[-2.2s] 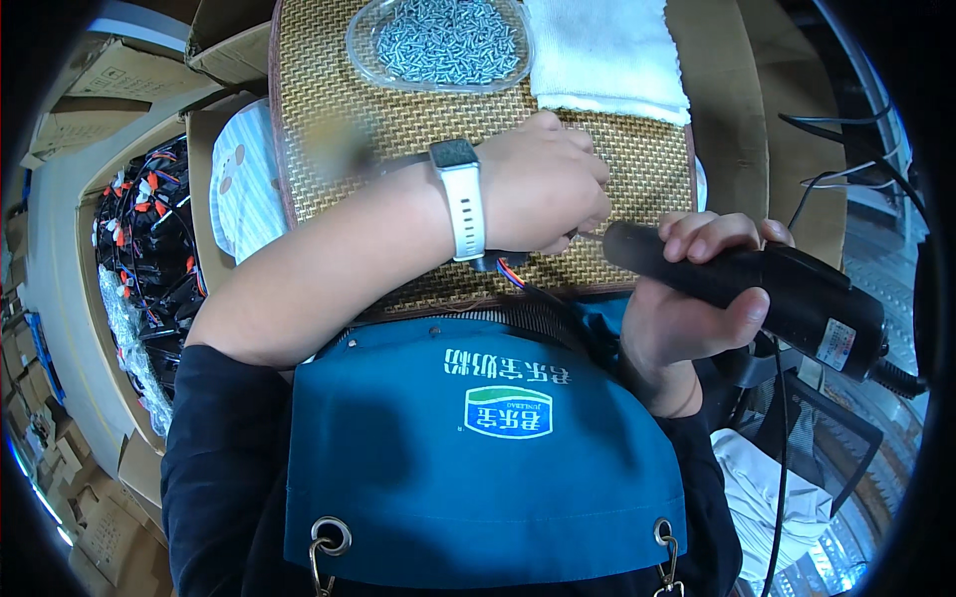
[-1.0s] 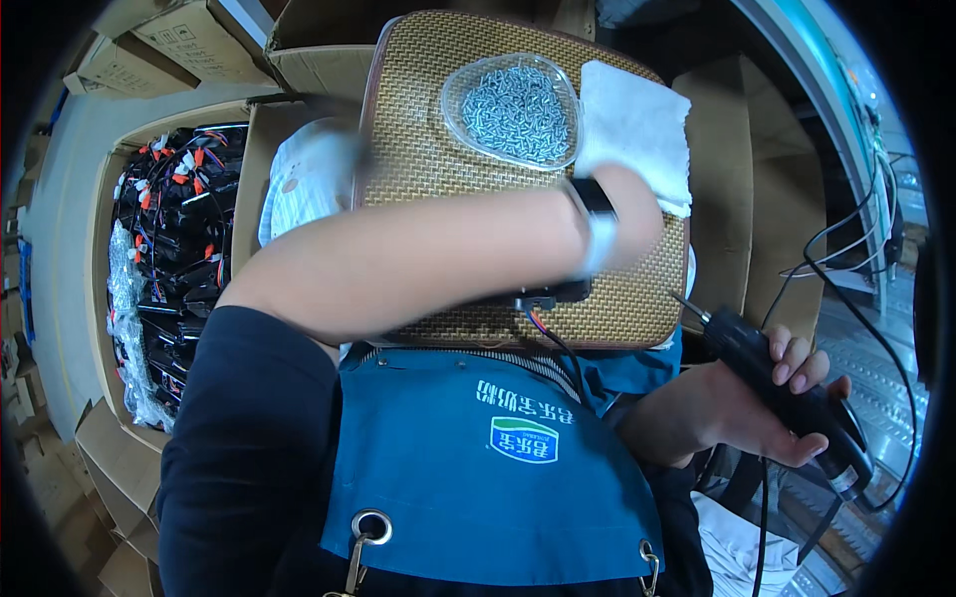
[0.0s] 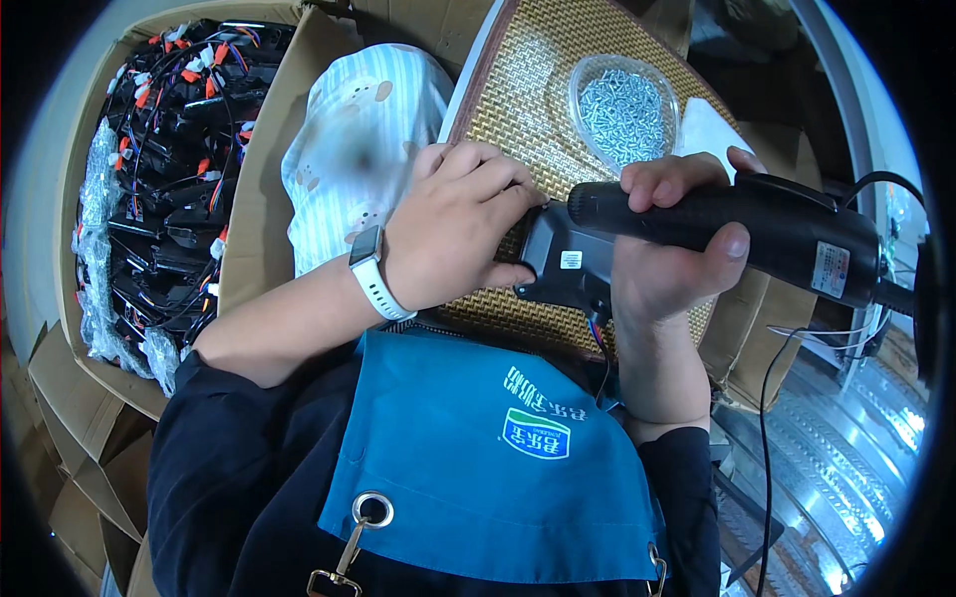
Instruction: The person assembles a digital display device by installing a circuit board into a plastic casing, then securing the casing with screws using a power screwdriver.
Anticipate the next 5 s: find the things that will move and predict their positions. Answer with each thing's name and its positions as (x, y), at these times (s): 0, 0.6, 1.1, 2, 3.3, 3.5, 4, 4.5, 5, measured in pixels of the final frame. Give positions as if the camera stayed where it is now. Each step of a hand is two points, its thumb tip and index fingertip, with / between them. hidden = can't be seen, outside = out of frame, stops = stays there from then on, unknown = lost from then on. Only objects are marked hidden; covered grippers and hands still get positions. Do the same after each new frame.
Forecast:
black power screwdriver: (732, 227) (723, 234) (717, 244) (716, 350) (721, 308) (724, 320) (710, 331) (711, 337) (716, 358)
black plastic back casing: (580, 261) (578, 261) (577, 261) (587, 254) (605, 240) (605, 240) (627, 240) stops
left hand: (512, 273)/(539, 203) (515, 267)/(540, 201) (517, 265)/(542, 199) (553, 202)/(558, 189) (602, 161)/(604, 152) (657, 104)/(648, 92) (550, 272)/(616, 228) (545, 273)/(614, 227) (553, 274)/(607, 235)
right hand: (746, 242)/(719, 133) (752, 276)/(728, 143) (715, 272)/(717, 146) (688, 441)/(738, 287) (715, 393)/(708, 264) (716, 399)/(718, 267) (707, 370)/(734, 261) (691, 360)/(732, 272) (731, 419)/(768, 305)

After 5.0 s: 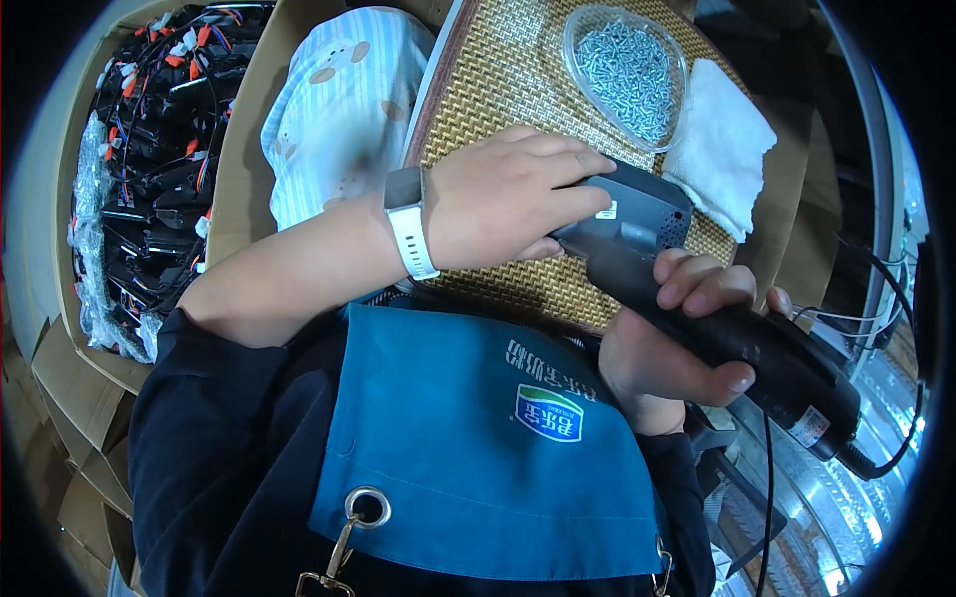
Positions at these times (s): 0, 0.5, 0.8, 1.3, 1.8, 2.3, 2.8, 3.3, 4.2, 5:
black power screwdriver: (729, 340) (777, 382) (773, 388) (773, 391) (779, 364) (781, 377) (773, 375) (768, 359) (805, 347) (787, 286)
black plastic back casing: (624, 207) (637, 198) (637, 200) (639, 205) (639, 205) (635, 205) (648, 217) (735, 270) hidden hidden
left hand: (548, 241)/(606, 198) (549, 222)/(556, 202) (541, 216)/(551, 203) (550, 212)/(557, 198) (551, 211)/(556, 202) (564, 197)/(549, 187) (594, 243)/(655, 222) (665, 279)/(734, 272) (611, 206)/(618, 138) (614, 196)/(602, 165)
right hand: (744, 413)/(788, 281) (797, 464)/(840, 381) (790, 460)/(827, 384) (794, 448)/(819, 379) (793, 444)/(839, 321) (805, 441)/(834, 362) (801, 413)/(810, 347) (763, 404)/(762, 297) (788, 334)/(783, 344) (801, 322)/(786, 226)

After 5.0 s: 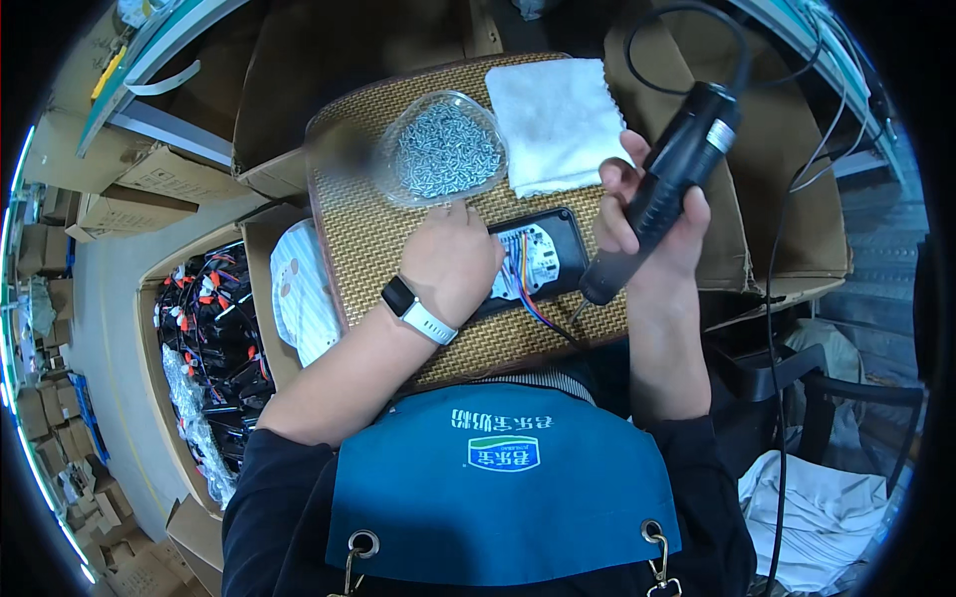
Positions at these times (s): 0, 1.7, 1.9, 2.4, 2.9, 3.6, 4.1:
black power screwdriver: (668, 184) (652, 189) (643, 184) (640, 185) (639, 183) stops
display unit with circuit board and cable: (518, 263) (134, 245) (199, 205) (302, 134) (302, 132) hidden hidden
left hand: (494, 244)/(471, 230) (145, 297)/(174, 230) (163, 202)/(182, 185) (290, 124)/(299, 126) (213, 301)/(213, 297) (259, 332)/(249, 325) (169, 387)/(170, 398)
right hand: (716, 199)/(618, 135) (687, 175)/(632, 133) (677, 165)/(621, 129) (671, 160)/(619, 129) (667, 157)/(620, 130) (660, 154)/(612, 132) (657, 151)/(610, 131)

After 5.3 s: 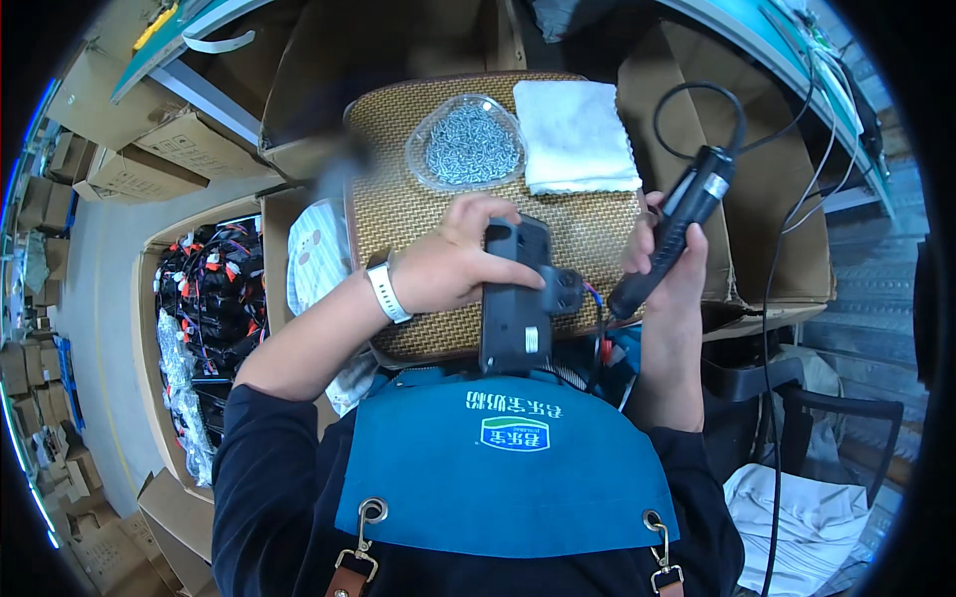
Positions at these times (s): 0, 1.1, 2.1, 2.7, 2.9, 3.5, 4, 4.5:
black power screwdriver: (675, 227) (726, 221) (607, 170) (645, 194) (654, 199) (653, 271) (639, 276) (647, 277)
black plastic back casing: (517, 294) (492, 277) (496, 290) (499, 291) (501, 289) (488, 286) (485, 308) (486, 309)
left hand: (488, 291)/(539, 285) (499, 265)/(511, 234) (525, 252)/(526, 229) (533, 246)/(529, 227) (539, 237)/(533, 226) (527, 211)/(540, 195) (541, 284)/(555, 277) (542, 295)/(556, 280)
right hand: (699, 225)/(645, 196) (729, 231)/(697, 150) (560, 185)/(565, 142) (644, 203)/(628, 140) (671, 211)/(644, 140) (653, 301)/(640, 215) (611, 299)/(617, 223) (618, 282)/(633, 222)

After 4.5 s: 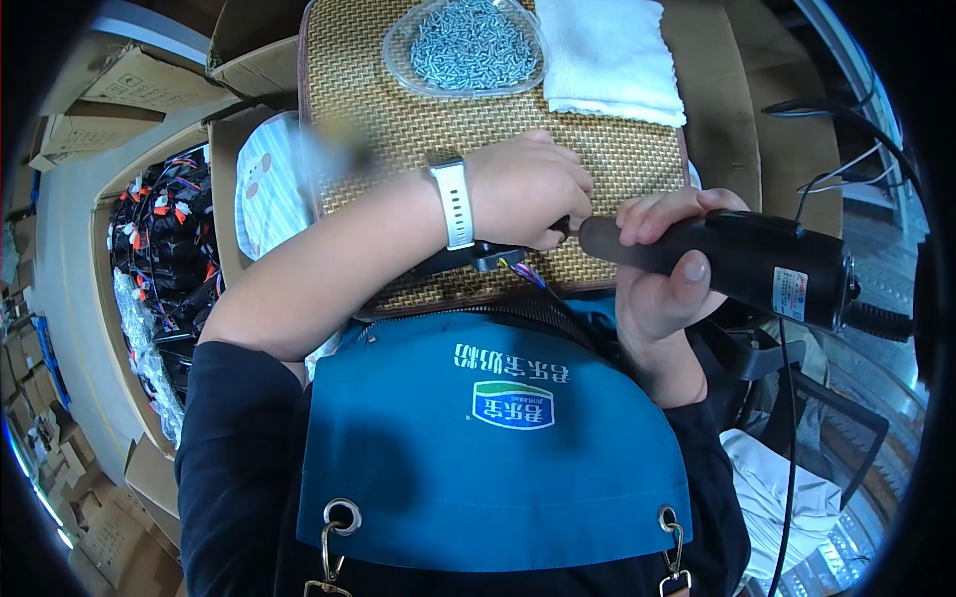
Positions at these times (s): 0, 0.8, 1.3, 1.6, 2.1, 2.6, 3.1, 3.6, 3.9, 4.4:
black power screwdriver: (720, 258) (734, 276) (715, 282) (712, 290) (741, 308) (744, 301) (756, 264) (676, 83) (634, 75) (595, 96)
black plastic back casing: (481, 251) (473, 252) (470, 254) (470, 254) (469, 261) (469, 261) (459, 211) (570, 194) (565, 196) (558, 202)
left hand: (551, 237)/(570, 219) (548, 225)/(561, 215) (547, 227)/(558, 214) (549, 228)/(559, 216) (563, 222)/(563, 214) (551, 153)/(546, 140) (398, 249)/(396, 163) (491, 232)/(507, 168) (480, 234)/(490, 179) (485, 232)/(492, 175)
right hand: (689, 260)/(703, 177) (748, 318)/(747, 197) (703, 320)/(721, 203) (685, 341)/(706, 217) (747, 390)/(770, 246) (750, 375)/(765, 236) (777, 331)/(773, 195) (698, 108)/outside (617, 90)/(576, 11) (520, 128)/(526, 36)

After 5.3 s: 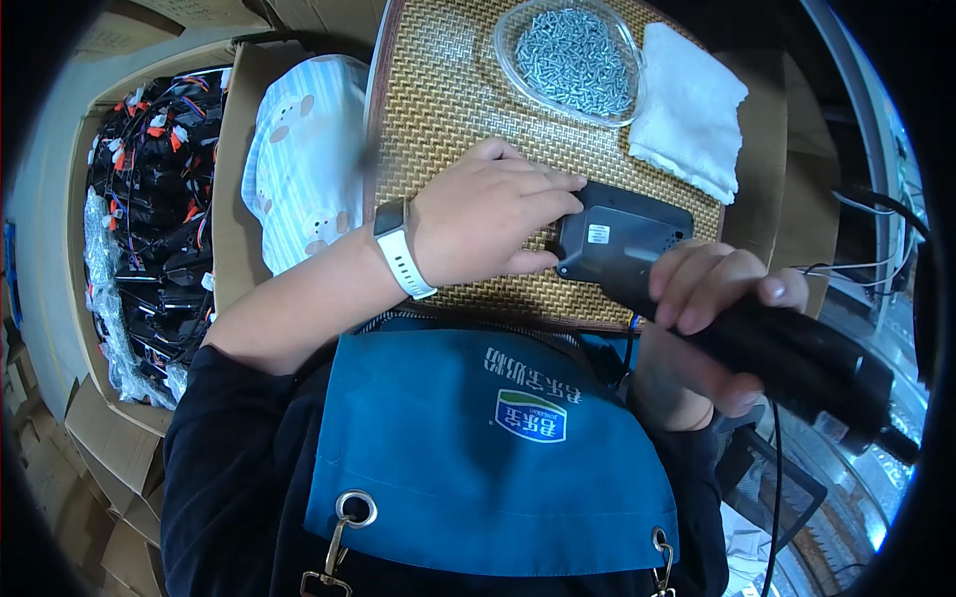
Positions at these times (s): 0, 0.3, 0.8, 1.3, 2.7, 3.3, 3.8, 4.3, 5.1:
black power screwdriver: (754, 346) (725, 333) (714, 341) (728, 345) (820, 303) (816, 367) (757, 313) (731, 290) (810, 379)
black plastic back casing: (624, 236) (622, 234) (619, 233) (623, 233) (635, 250) (663, 252) (709, 229) (706, 209) (827, 278)
display unit with circuit board and cable: hidden hidden hidden hidden hidden hidden (693, 288) (693, 288) (676, 245)
left hand: (536, 253)/(576, 204) (538, 259)/(572, 206) (544, 267)/(572, 207) (547, 261)/(574, 208) (650, 191)/(651, 173) (606, 263)/(673, 209) (613, 238)/(689, 247) (615, 220)/(690, 192) (600, 266)/(658, 227)
right hand: (741, 425)/(775, 277) (704, 422)/(722, 269) (686, 407)/(712, 269) (717, 412)/(748, 284) (854, 387)/(878, 294) (835, 436)/(867, 356) (760, 350)/(737, 251) (761, 309)/(720, 233) (806, 406)/(818, 335)

